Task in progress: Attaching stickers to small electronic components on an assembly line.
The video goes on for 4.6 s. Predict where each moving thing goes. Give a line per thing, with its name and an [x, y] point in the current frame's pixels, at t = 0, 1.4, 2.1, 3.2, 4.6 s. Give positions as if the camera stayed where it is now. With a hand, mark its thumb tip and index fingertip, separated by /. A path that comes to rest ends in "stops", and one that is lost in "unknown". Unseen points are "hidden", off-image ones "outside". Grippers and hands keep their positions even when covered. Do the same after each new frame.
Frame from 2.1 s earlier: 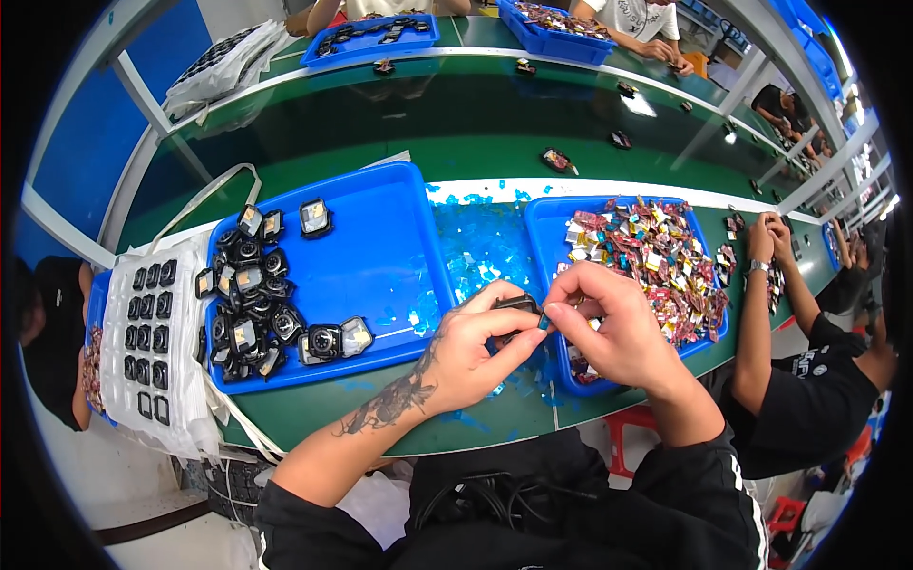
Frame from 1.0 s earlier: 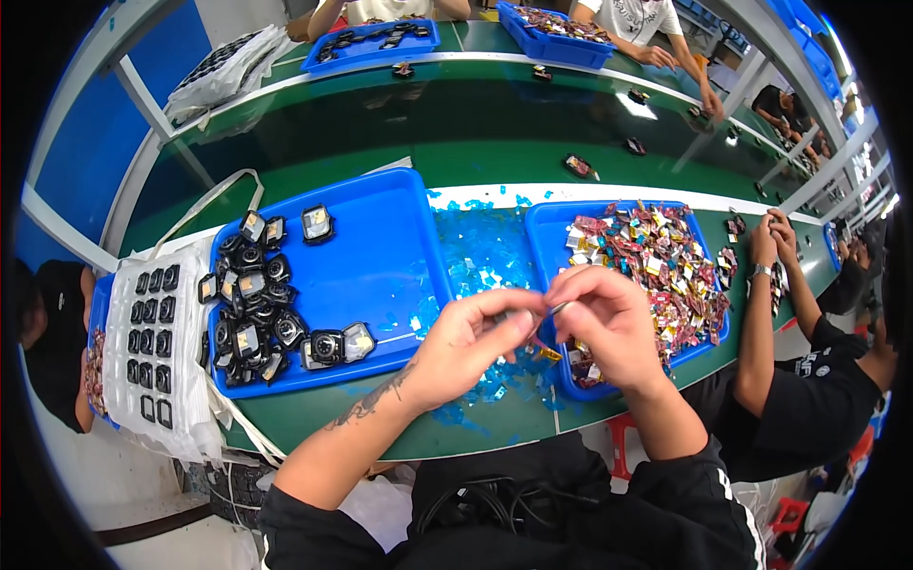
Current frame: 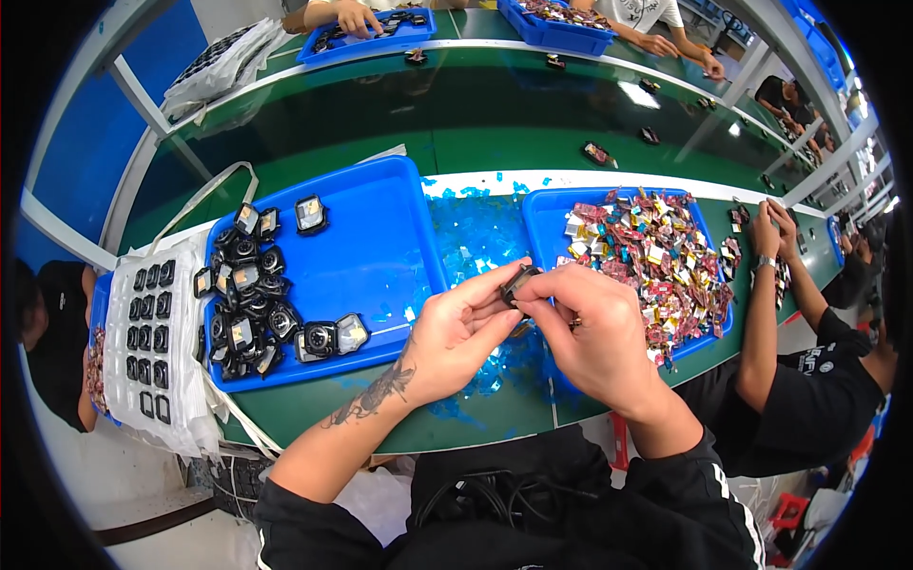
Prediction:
black watch case with screen: [519, 286] [512, 292] [496, 332] [523, 305] [569, 140]
red circuit board with battery: [522, 326] [536, 331] [536, 320] [536, 301] [567, 136]
left hand: [513, 318]/[523, 261] [518, 322]/[532, 296] [528, 342]/[526, 333] [522, 326]/[534, 271] [349, 317]/[330, 310]
right hand: [533, 304]/[532, 296] [560, 327]/[554, 316] [551, 329]/[556, 318] [544, 315]/[567, 292] [582, 166]/[580, 162]

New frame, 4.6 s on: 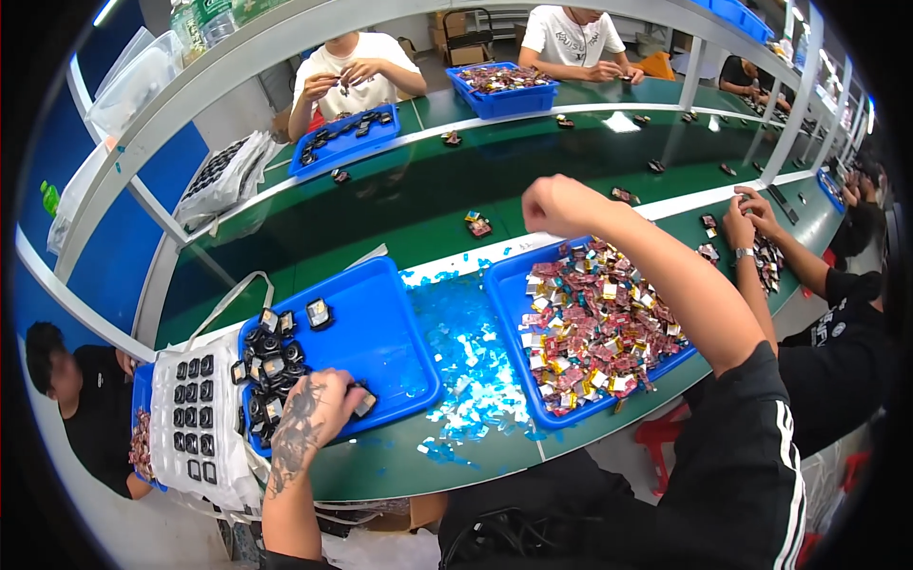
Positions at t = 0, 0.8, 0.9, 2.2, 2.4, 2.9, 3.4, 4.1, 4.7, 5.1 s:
black watch case with screen: [361, 400] [424, 329] [424, 323] [415, 339] [436, 344] [450, 355] [428, 351] [439, 344] [492, 348] [483, 353]
red circuit board with battery: hidden [543, 250] [542, 252] [471, 342] [485, 366] [494, 371] hidden hidden [496, 392] [493, 390]
left hand: [360, 391]/[345, 387] [434, 333]/[438, 311] [437, 336]/[446, 316] [447, 343]/[441, 318] [476, 381]/[477, 356] [484, 384]/[482, 373] [450, 365]/[447, 353] [446, 346]/[442, 329] [484, 370]/[484, 334] [484, 381]/[483, 333]
right hand: [535, 229]/[534, 225] [540, 252]/[540, 247] [541, 244]/[541, 241] [498, 351]/[499, 342] [495, 370]/[496, 362] [495, 359]/[497, 367] [483, 362]/[479, 332] [447, 382]/[445, 372] [504, 366]/[512, 358] [489, 364]/[496, 358]

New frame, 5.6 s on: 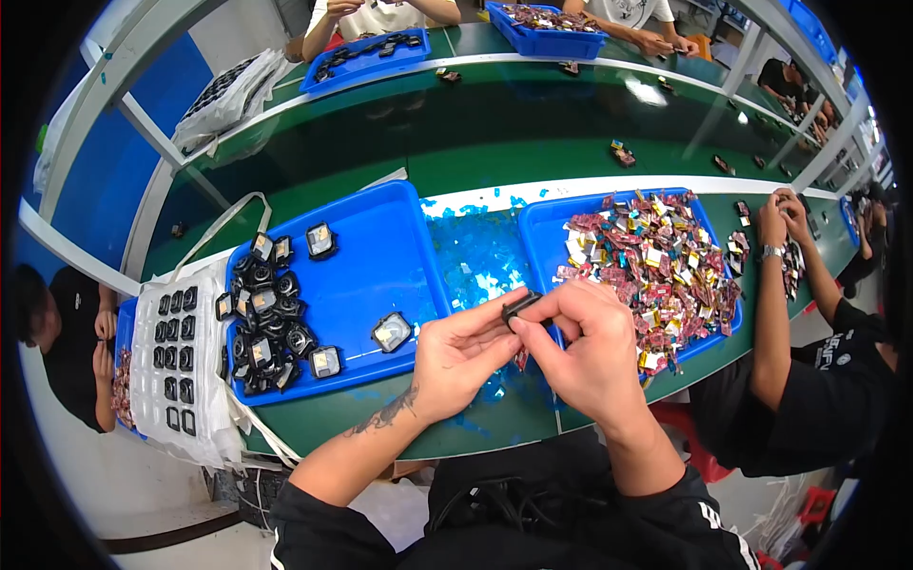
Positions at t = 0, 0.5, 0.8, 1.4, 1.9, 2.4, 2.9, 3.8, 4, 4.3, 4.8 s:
black watch case with screen: [521, 306] [510, 300] [490, 304] [517, 320] [520, 313] [495, 165] [524, 152] stops
red circuit board with battery: [522, 358] [537, 323] [517, 329] [531, 347] [528, 343] [487, 170] [519, 148] stops
black watch case with screen: [391, 332] [391, 332] [391, 332] [391, 332] [391, 332] [391, 330] [392, 266] [429, 275] [460, 288] [459, 304] [468, 307]
red circuit board with battery: hidden hidden hidden hidden hidden hidden hidden [601, 229] [576, 284] [511, 320] [513, 323]
left hand: [515, 342]/[516, 288] [510, 334]/[532, 305] [511, 331]/[520, 310] [521, 347]/[532, 322] [525, 344]/[539, 316] [392, 332]/[366, 306] [409, 265]/[405, 250] [463, 296]/[468, 275] [504, 324]/[506, 286] [512, 320]/[515, 307] [506, 334]/[503, 318]
right hand: [528, 324]/[542, 323] [541, 334]/[552, 308] [551, 331]/[551, 318] [545, 343]/[554, 307] [542, 332]/[560, 301] [526, 173]/[530, 146] [544, 148]/[552, 139] [604, 224]/[607, 231] [579, 278]/[580, 283] [514, 331]/[519, 326] [509, 312]/[516, 321]

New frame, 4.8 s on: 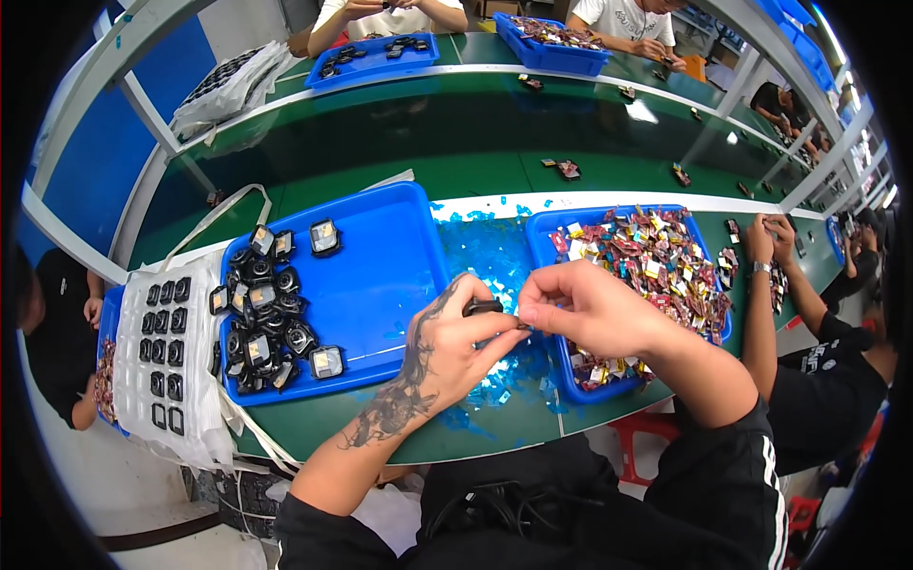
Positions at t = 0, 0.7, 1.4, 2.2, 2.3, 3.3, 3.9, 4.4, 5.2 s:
black watch case with screen: [484, 309] [481, 308] [518, 289] [522, 287] [516, 288] [513, 296] [513, 313] [523, 304] [507, 301]
red circuit board with battery: [524, 326] [521, 307] [522, 339] [531, 331] [529, 329] [536, 332] [544, 338] [544, 329] [510, 335]
left hand: [516, 337]/[514, 322] [502, 316]/[508, 290] [510, 320]/[516, 274] [505, 313]/[514, 271] [501, 308]/[510, 266] [511, 330]/[526, 304] [517, 342]/[513, 337] [519, 340]/[532, 303] [513, 319]/[501, 252]
right hand: [522, 316]/[527, 325] [526, 300]/[522, 284] [531, 312]/[534, 303] [533, 306]/[559, 299] [536, 308]/[561, 299] [543, 335]/[536, 322] [546, 335]/[547, 323] [540, 327]/[559, 305] [530, 308]/[530, 263]

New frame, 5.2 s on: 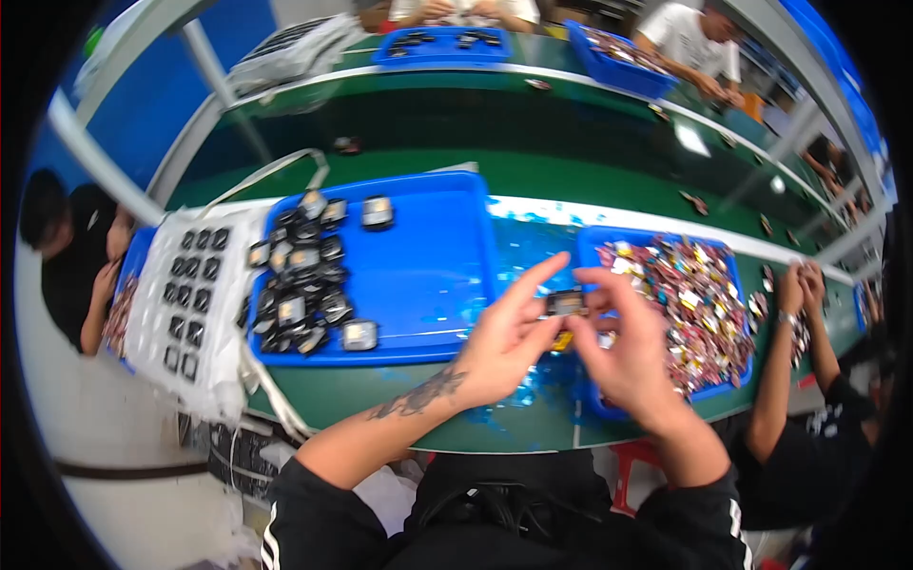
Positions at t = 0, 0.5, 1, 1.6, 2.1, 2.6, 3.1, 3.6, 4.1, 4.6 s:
black watch case with screen: [566, 304] [569, 171] [616, 174] stops
red circuit board with battery: [564, 336] [565, 174] [619, 174] stops
black watch case with screen: [359, 335] [363, 338] [471, 241] [537, 307] [517, 311] [534, 326] [538, 295] [565, 306] [574, 303] [578, 313]
red circuit board with battery: hidden hidden hidden [596, 321] [554, 317] [552, 351] [557, 351] [562, 350] [570, 342] [573, 340]
left hand: [560, 324]/[559, 257] [366, 346]/[361, 321] [469, 231]/[471, 221] [564, 312]/[573, 299] [560, 318]/[557, 317] [548, 334]/[551, 316] [527, 309]/[538, 286] [555, 316]/[563, 283] [560, 327]/[572, 295] [557, 340]/[571, 300]
right hand: [578, 316]/[587, 272] [562, 177]/[572, 164] [607, 268]/[605, 256] [607, 298]/[605, 295] [589, 331]/[588, 327] [581, 339]/[575, 321] [548, 334]/[545, 313] [584, 330]/[585, 311] [580, 321]/[582, 312] [580, 330]/[601, 332]

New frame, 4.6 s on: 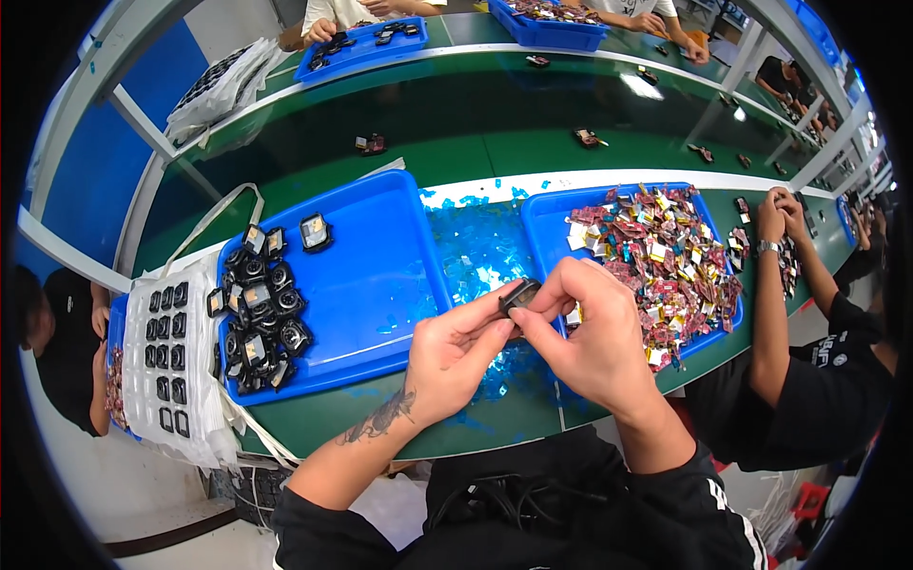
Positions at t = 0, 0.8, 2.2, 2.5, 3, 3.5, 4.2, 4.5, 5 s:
black watch case with screen: [519, 296] [514, 295] [533, 310] [530, 310] [506, 315] [431, 322] [562, 144] [582, 132] [582, 132]
red circuit board with battery: [510, 331] [529, 326] [546, 334] [546, 334] [524, 335] [457, 320] [559, 139] [579, 127] [579, 127]
black watch case with screen: [315, 232] [315, 232] [315, 232] [315, 232] [315, 232] [315, 232] [343, 237] [350, 238] [355, 249]
left hand: [506, 328]/[514, 283] [495, 327]/[518, 293] [519, 337]/[529, 300] [519, 337]/[530, 302] [519, 331]/[504, 258] [514, 324]/[510, 280] [350, 251]/[338, 242] [357, 263]/[343, 254] [363, 241]/[357, 237]
right hand: [526, 314]/[548, 312] [545, 332]/[539, 311] [540, 336]/[560, 296] [538, 336]/[555, 289] [535, 336]/[545, 281] [525, 321]/[532, 278] [569, 153]/[581, 143] [593, 176]/[593, 171] [579, 238]/[587, 226]

